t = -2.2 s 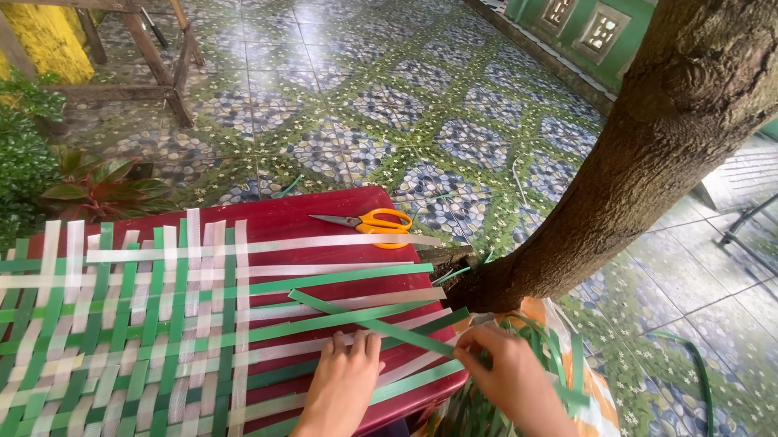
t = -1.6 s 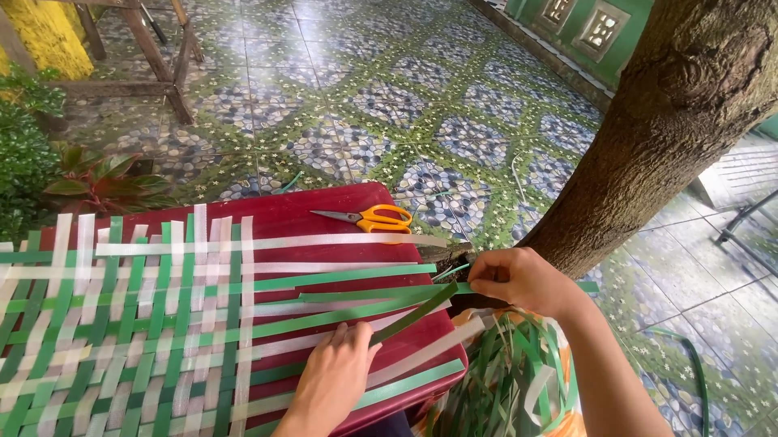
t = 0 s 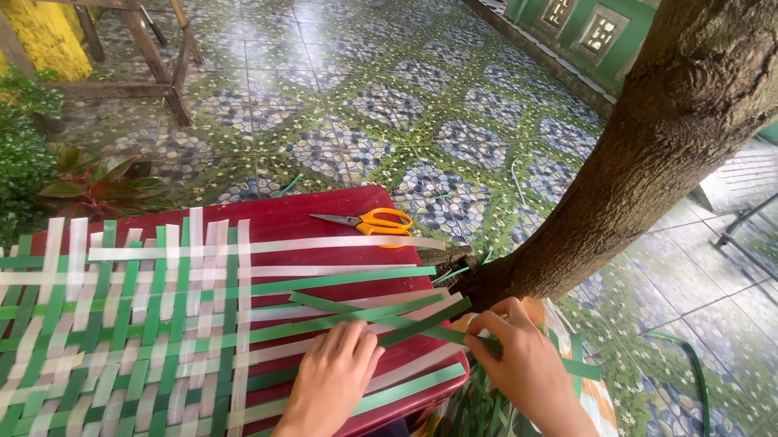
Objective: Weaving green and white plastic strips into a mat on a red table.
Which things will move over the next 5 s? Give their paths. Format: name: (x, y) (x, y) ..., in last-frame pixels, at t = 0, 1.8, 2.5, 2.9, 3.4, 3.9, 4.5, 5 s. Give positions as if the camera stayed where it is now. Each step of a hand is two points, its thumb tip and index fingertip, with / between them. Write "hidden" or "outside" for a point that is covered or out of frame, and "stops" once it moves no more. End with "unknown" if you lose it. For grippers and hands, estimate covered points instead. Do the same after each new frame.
green plastic strip: (440, 333) (344, 341) (341, 320) (339, 305) (342, 315) (342, 315) (342, 324) (342, 324)
green and white woven mat: (153, 340) (161, 317) stops
left hand: (380, 355)/(368, 343) (325, 403)/(317, 345) (323, 400)/(328, 339) (331, 397)/(324, 331) (311, 287)/(315, 276) (315, 291)/(324, 272) (314, 291)/(323, 273) (313, 287)/(318, 263)

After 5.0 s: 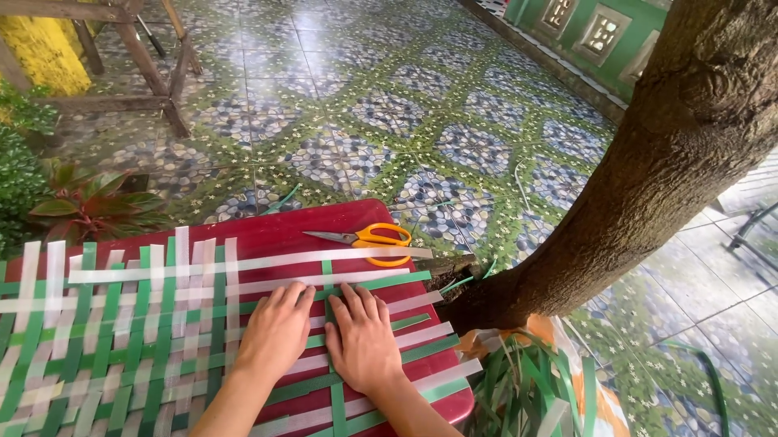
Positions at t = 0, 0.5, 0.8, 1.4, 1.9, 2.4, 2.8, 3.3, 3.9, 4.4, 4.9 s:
green plastic strip: (334, 358) (336, 361) (336, 359) (340, 352) (338, 353) (335, 355) (335, 358) (330, 359) (326, 354) (324, 328) (324, 328)
left hand: (305, 314)/(310, 287) (324, 298)/(327, 268) (326, 280)/(333, 262) (319, 267)/(319, 249) (312, 281)/(315, 244) (320, 288)/(317, 261) (281, 288)/(282, 258) (209, 298)/(184, 256) (203, 283)/(181, 259) (198, 283)/(180, 264) (198, 287)/(178, 268)
right hand: (326, 324)/(331, 296) (327, 324)/(332, 295) (312, 335)/(333, 295) (308, 338)/(335, 296) (308, 337)/(334, 295) (306, 338)/(332, 295) (305, 338)/(332, 294) (301, 337)/(329, 296) (298, 338)/(328, 295) (248, 268)/(247, 247) (239, 268)/(243, 257)

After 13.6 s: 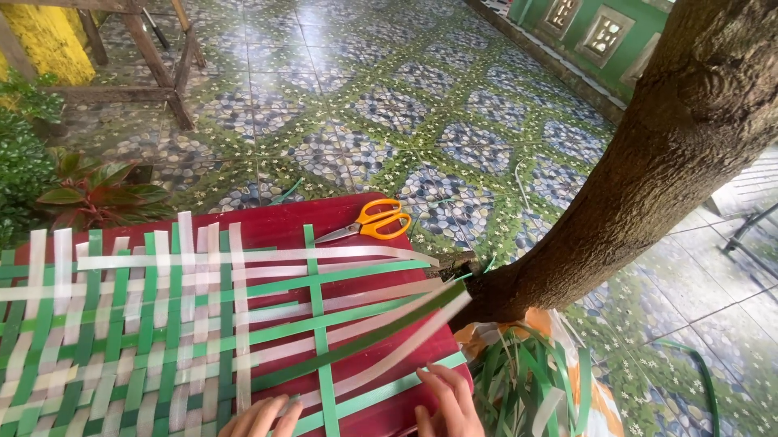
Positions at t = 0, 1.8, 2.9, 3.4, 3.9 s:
green plastic strip: (321, 340) hidden (347, 349) (344, 348) hidden
left hand: (309, 415)/(300, 399) outside/(296, 410) outside outside/(292, 435) outside/(294, 432)

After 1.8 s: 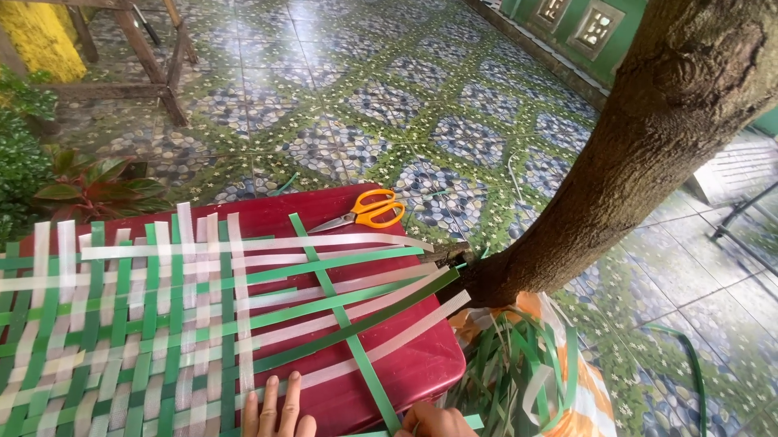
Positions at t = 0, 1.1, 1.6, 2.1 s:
left hand: (297, 414)/(297, 385) (342, 423)/(304, 413) (323, 418)/(294, 408) (300, 424)/(296, 405)

